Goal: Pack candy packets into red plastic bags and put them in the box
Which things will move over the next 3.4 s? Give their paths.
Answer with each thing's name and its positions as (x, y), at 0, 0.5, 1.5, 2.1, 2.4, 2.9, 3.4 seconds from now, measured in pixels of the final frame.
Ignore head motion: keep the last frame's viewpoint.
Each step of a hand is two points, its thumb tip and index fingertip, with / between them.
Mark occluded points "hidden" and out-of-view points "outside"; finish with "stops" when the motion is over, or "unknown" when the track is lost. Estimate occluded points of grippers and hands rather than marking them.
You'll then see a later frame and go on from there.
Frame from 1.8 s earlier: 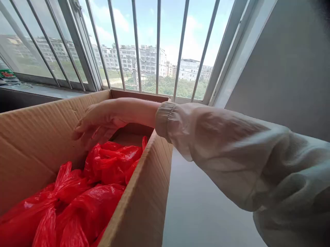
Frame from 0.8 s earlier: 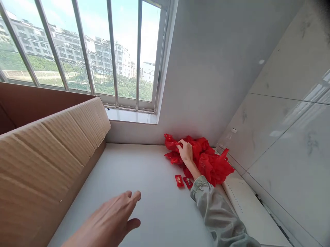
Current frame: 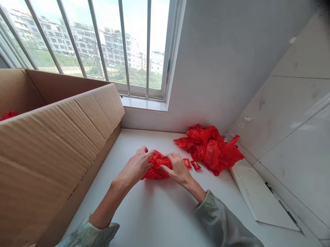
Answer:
red plastic bag: (157, 167) (159, 164) (162, 158) (162, 162) (162, 159) (170, 161) (162, 167)
left hand: (152, 160)/(154, 161) (156, 155)/(152, 157) (152, 142)/(148, 143) (150, 143)/(152, 148) (141, 138)/(141, 136) (153, 139)/(146, 139) (156, 148)/(152, 159)
right hand: (163, 166)/(162, 160) (173, 163)/(170, 162) (184, 151)/(185, 154) (177, 151)/(177, 153) (192, 145)/(193, 144) (209, 146)/(209, 127) (176, 160)/(168, 164)

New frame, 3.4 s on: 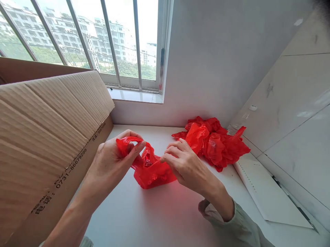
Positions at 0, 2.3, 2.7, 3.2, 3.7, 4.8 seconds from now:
red plastic bag: (154, 170) (162, 180) (159, 178) (161, 180) (161, 183) (161, 183)
large dark red floral candy packet: hidden (161, 181) (161, 173) (162, 163) (164, 162) (161, 160)
left hand: (145, 147)/(142, 160) (165, 178)/(161, 180) (156, 178)/(155, 178) (169, 173)/(161, 158) (162, 168)/(159, 171) (166, 166)/(160, 171)
right hand: (172, 160)/(162, 165) (181, 187)/(179, 188) (183, 172)/(179, 180) (166, 157)/(176, 167) (172, 155)/(179, 166) (175, 152)/(183, 163)

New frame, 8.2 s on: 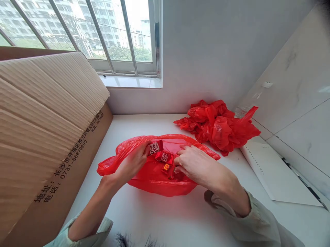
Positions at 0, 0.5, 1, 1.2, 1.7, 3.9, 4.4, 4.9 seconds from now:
large dark red floral candy packet: (174, 173) (175, 161) (160, 164) (160, 164) (160, 164) (163, 159) hidden hidden
red candy packet with white label: hidden (153, 146) (155, 148) (157, 149) (161, 151) (176, 180) (178, 172) (177, 160)
right hand: (182, 165)/(185, 176) (179, 151)/(185, 162) (166, 147)/(161, 148) (167, 146)/(165, 151) (171, 146)/(170, 152) (188, 178)/(187, 175) (190, 169)/(189, 168) (183, 158)/(187, 161)

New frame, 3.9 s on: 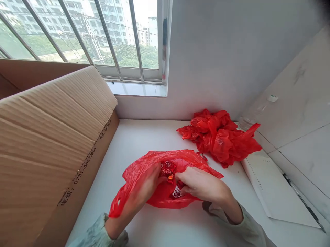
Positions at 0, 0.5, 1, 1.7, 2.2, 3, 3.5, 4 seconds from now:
red plastic bag: (165, 180) (163, 179) (162, 177) (166, 177) (169, 177) (164, 180) (157, 187) (168, 186)
large dark red floral candy packet: (166, 169) hidden hidden hidden hidden hidden hidden (150, 179)
red candy packet with white label: (177, 191) (179, 185) (179, 174) (189, 163) (205, 135) (191, 146) stops
shiny red candy packet with square print: (168, 167) (168, 167) hidden hidden (164, 175) (157, 177) (162, 177) (167, 178)
right hand: (188, 190)/(187, 188) (190, 182)/(190, 182) (184, 173)/(188, 176) (194, 161)/(193, 164) (209, 136)/(207, 134) (198, 153)/(198, 151) (203, 208)/(191, 210) (213, 188)/(201, 191)

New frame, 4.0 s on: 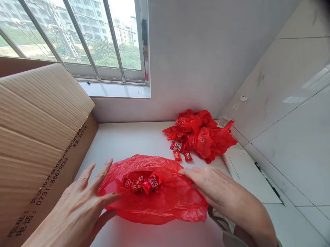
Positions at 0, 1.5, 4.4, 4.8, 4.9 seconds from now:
red plastic bag: (152, 192) (152, 203) (139, 213) (136, 210) (138, 207)
left hand: (109, 197)/(117, 192) (118, 189)/(128, 163) (113, 200)/(134, 181) (108, 205)/(115, 163) (94, 198)/(100, 163)
right hand: (196, 187)/(185, 192) (183, 148)/(186, 148) unknown

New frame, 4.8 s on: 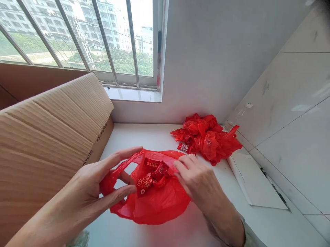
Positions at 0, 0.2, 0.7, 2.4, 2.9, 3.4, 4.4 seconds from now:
red plastic bag: (155, 191) (156, 190) (155, 167) (165, 159) (167, 165) (176, 164) (175, 171)
left hand: (140, 179)/(140, 151) (130, 173)/(130, 151) (118, 112)/(124, 110) unknown
right hand: (182, 172)/(177, 172) (205, 183)/(195, 157) (208, 125)/(206, 124) (226, 121)/(220, 110) (216, 126)/(214, 120) (214, 126)/(213, 123) (179, 143)/(172, 140)

